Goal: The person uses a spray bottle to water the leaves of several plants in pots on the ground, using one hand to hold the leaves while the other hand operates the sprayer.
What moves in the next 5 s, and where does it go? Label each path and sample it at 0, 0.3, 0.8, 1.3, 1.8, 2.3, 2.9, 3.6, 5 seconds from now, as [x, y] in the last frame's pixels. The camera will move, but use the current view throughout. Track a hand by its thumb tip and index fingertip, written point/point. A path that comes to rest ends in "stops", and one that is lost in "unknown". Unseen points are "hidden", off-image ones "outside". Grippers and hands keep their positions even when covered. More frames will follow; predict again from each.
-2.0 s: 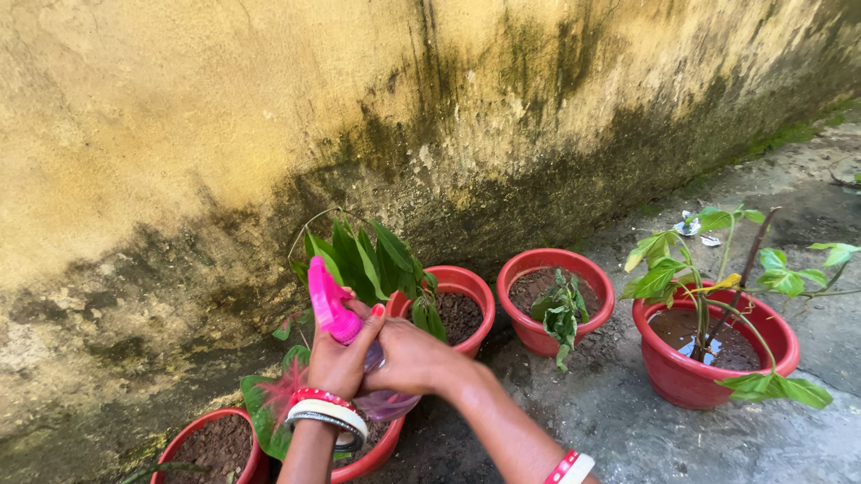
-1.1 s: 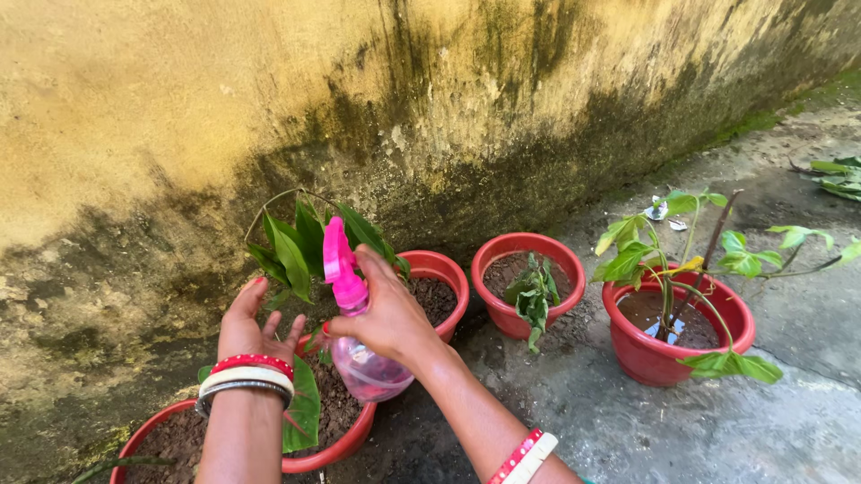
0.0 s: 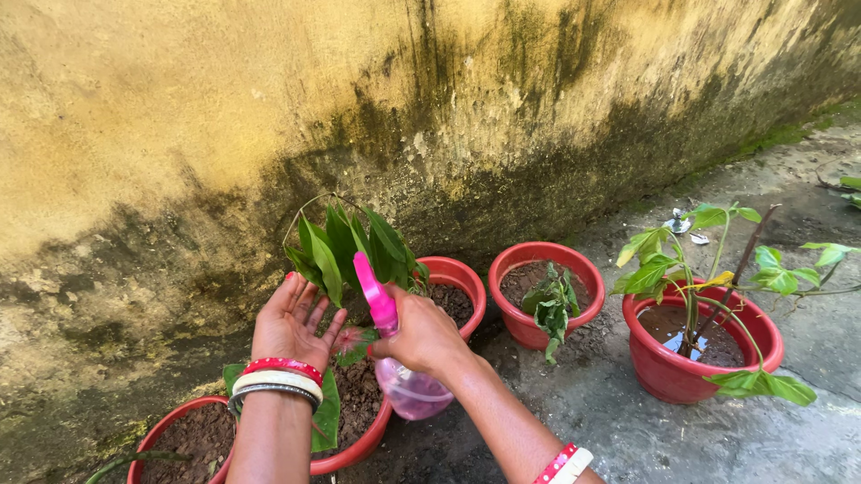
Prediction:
clear pink spray bottle body: [414, 384] [419, 384] [415, 383] [410, 374] [426, 386] [420, 387] [416, 390] [413, 383] [385, 342]
pink trigger spray head with tube: [375, 293] [370, 298] [381, 285] [390, 269] [378, 290] [370, 294] [364, 297] [378, 277] [392, 244]
left hand: [293, 272]/[305, 275] [294, 275]/[308, 279] [295, 277]/[308, 279] [297, 279]/[313, 277] [300, 278]/[317, 276] [301, 280]/[316, 277] [300, 279]/[316, 278] [300, 279]/[313, 280] [365, 292]/[370, 314]
right hand: [374, 357]/[384, 292] [375, 352]/[371, 281] [362, 339]/[377, 300] [358, 306]/[372, 300] [356, 326]/[379, 308] [350, 334]/[370, 298] [348, 337]/[369, 302] [356, 323]/[360, 292] [359, 279]/[386, 286]

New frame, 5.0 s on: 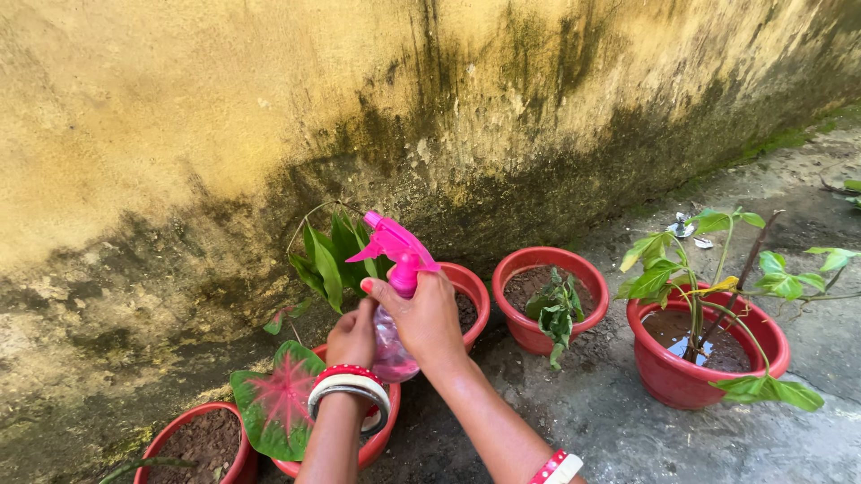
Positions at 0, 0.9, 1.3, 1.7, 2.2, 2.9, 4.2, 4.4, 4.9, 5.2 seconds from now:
clear pink spray bottle body: [390, 347] [381, 344] [380, 342] [385, 343] [381, 344] [369, 355] [332, 354] [337, 350] [352, 353] [362, 351]
pink trigger spray head with tube: [397, 250] [355, 256] [365, 255] [378, 264] [384, 274] [414, 292] [495, 235] [502, 295] [487, 261] [498, 228]
left hand: [370, 298]/[375, 319] [350, 303]/[352, 312] [350, 302]/[359, 313] [357, 304]/[363, 318] [350, 300]/[357, 309] [354, 314]/[346, 317] [303, 314]/[302, 326] [309, 311]/[311, 322] [330, 313]/[335, 320] [339, 308]/[343, 317]
right hand: [365, 284]/[391, 291] [368, 287]/[380, 245] [368, 300]/[378, 217] [373, 292]/[375, 252] [398, 263]/[383, 233] [424, 289]/[401, 262] [485, 232]/[491, 206] [481, 293]/[467, 275] [462, 287]/[468, 263] [462, 272]/[447, 265]

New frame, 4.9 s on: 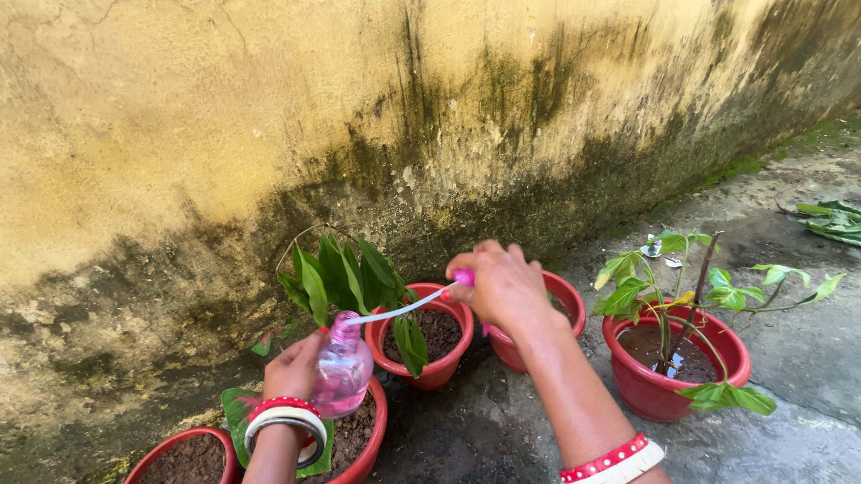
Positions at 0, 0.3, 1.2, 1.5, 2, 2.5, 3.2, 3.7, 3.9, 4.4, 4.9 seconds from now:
clear pink spray bottle body: [339, 372] [349, 370] [332, 360] [338, 357] [349, 361] [360, 368] [377, 375] [375, 375] [372, 375] [378, 374] [384, 369]
pink trigger spray head with tube: [467, 280] [476, 248] [502, 280] [493, 294] [486, 320] [483, 310] [482, 277] [458, 274] [450, 273] [395, 287] [413, 285]
left hand: [317, 334]/[322, 340] [326, 328]/[330, 338] [313, 318]/[319, 326] [314, 315]/[319, 325] [323, 322]/[327, 333] [340, 324]/[344, 330] [357, 326]/[369, 332] [354, 327]/[370, 333] [353, 327]/[364, 335] [357, 326]/[371, 337] [357, 319]/[385, 322]
right hand: [445, 304]/[449, 282] [444, 290]/[429, 283] [395, 273]/[382, 269] [391, 293]/[375, 292] [385, 302]/[370, 295] [395, 317]/[369, 320] [385, 303]/[389, 298] [443, 226]/[452, 221] [429, 264]/[444, 238] [383, 302]/[378, 262] [408, 298]/[384, 260]

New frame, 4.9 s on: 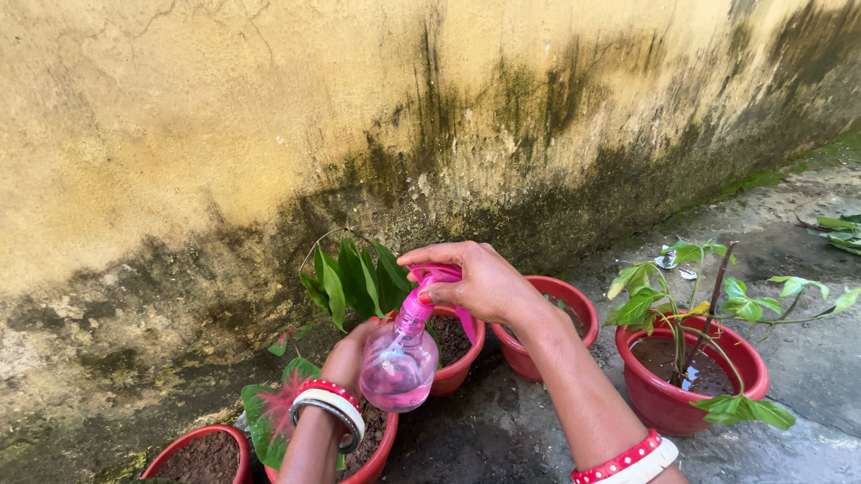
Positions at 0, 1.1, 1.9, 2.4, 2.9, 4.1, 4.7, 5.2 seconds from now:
clear pink spray bottle body: [398, 370] [396, 376] [392, 374] [390, 375] [384, 387] [389, 385] [386, 379] [393, 374]
pink trigger spray head with tube: [430, 286] [423, 295] [372, 273] [389, 278] [407, 299] [404, 287] [398, 284] [382, 273]
left hand: [373, 319]/[400, 323] [372, 324]/[387, 341] [369, 320]/[392, 330] [367, 321]/[389, 331] [369, 335]/[387, 348] [372, 335]/[386, 353] [365, 329]/[382, 339] [367, 319]/[391, 324]
right hand: [426, 299]/[403, 262] [428, 258]/[404, 269] [385, 283]/[408, 277] [393, 274]/[374, 265] [402, 307]/[404, 288] [410, 305]/[418, 279] [427, 293]/[391, 243] [391, 329]/[372, 289]

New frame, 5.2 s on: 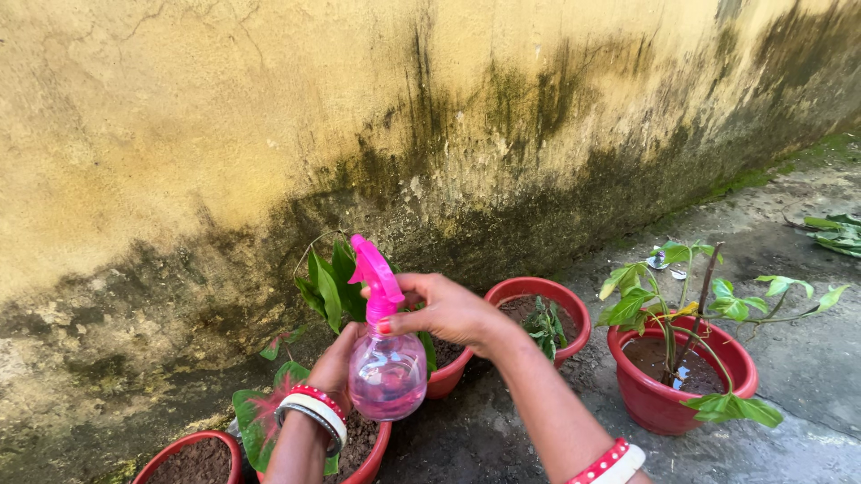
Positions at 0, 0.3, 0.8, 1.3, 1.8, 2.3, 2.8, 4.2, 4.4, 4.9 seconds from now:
clear pink spray bottle body: [387, 376] [388, 369] [388, 362] [389, 361] [392, 365] [390, 351] [417, 372] [424, 414] [423, 399] [420, 366]
pink trigger spray head with tube: [375, 276] [386, 271] [374, 268] [376, 266] [384, 267] [382, 255] [406, 267] [398, 302] [410, 295] [425, 268]
plant stem with long green leaves: [338, 282] [338, 282] [338, 282] [338, 282] [338, 282] [338, 282] [338, 282] [356, 271] [358, 271] [369, 272]
left hand: [360, 321]/[384, 326] [359, 319]/[378, 329] [357, 313]/[379, 317] [359, 315]/[378, 317] [357, 313]/[381, 318] [359, 307]/[369, 319] [385, 317]/[411, 317] [332, 311]/[334, 302] [336, 311]/[337, 304] [393, 321]/[410, 314]
right hand: [384, 331]/[365, 291] [375, 325]/[372, 295] [377, 321]/[368, 291] [373, 316]/[380, 289] [372, 320]/[378, 287] [382, 299]/[386, 291] [374, 316]/[396, 248] [375, 328]/[375, 309] [387, 317]/[381, 299] [400, 286]/[397, 260]

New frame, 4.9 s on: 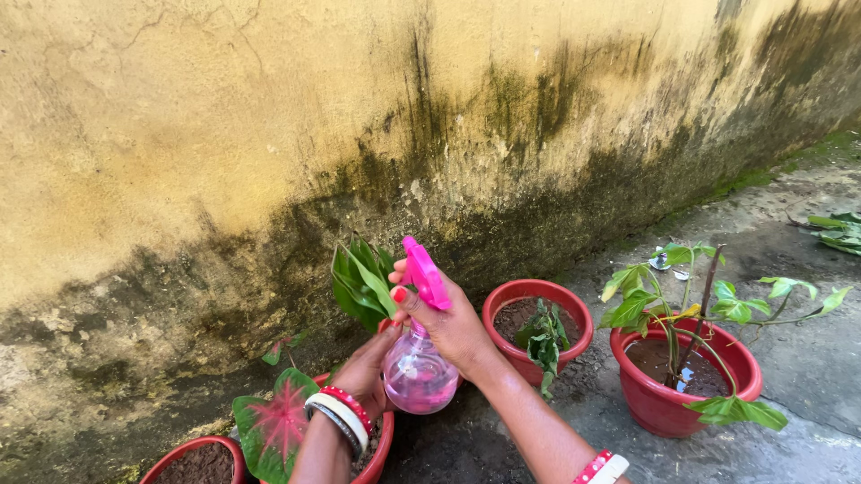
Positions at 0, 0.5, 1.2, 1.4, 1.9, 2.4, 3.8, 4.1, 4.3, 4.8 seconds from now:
clear pink spray bottle body: [420, 374] [440, 385] [454, 416] [454, 414] [445, 412] [448, 409] [412, 381] [387, 416] [406, 423] [441, 413]
pink trigger spray head with tube: [424, 274] [415, 286] [401, 320] [397, 320] [398, 310] [399, 312] [382, 269] [347, 306] [366, 312] [405, 312]
plant stem with long green leaves: [366, 282] [362, 283] [360, 279] [359, 279] [362, 279] [362, 278] [325, 255] [338, 262] [354, 276] [371, 275]
left hand: [393, 327]/[409, 320] [394, 331]/[366, 318] [350, 321]/[335, 310] [346, 318]/[335, 308] [342, 318]/[343, 302] [340, 318]/[339, 303] [317, 267]/[325, 262] [301, 270]/[318, 267] [318, 293]/[337, 284] [334, 295]/[349, 294]
right hand: [399, 293]/[396, 267] [390, 334]/[400, 300] [390, 379]/[399, 336] [395, 371]/[401, 347] [380, 361]/[388, 340] [384, 363]/[396, 338] [360, 312]/[377, 303] [329, 345]/[348, 315] [350, 355]/[365, 338] [386, 355]/[391, 333]

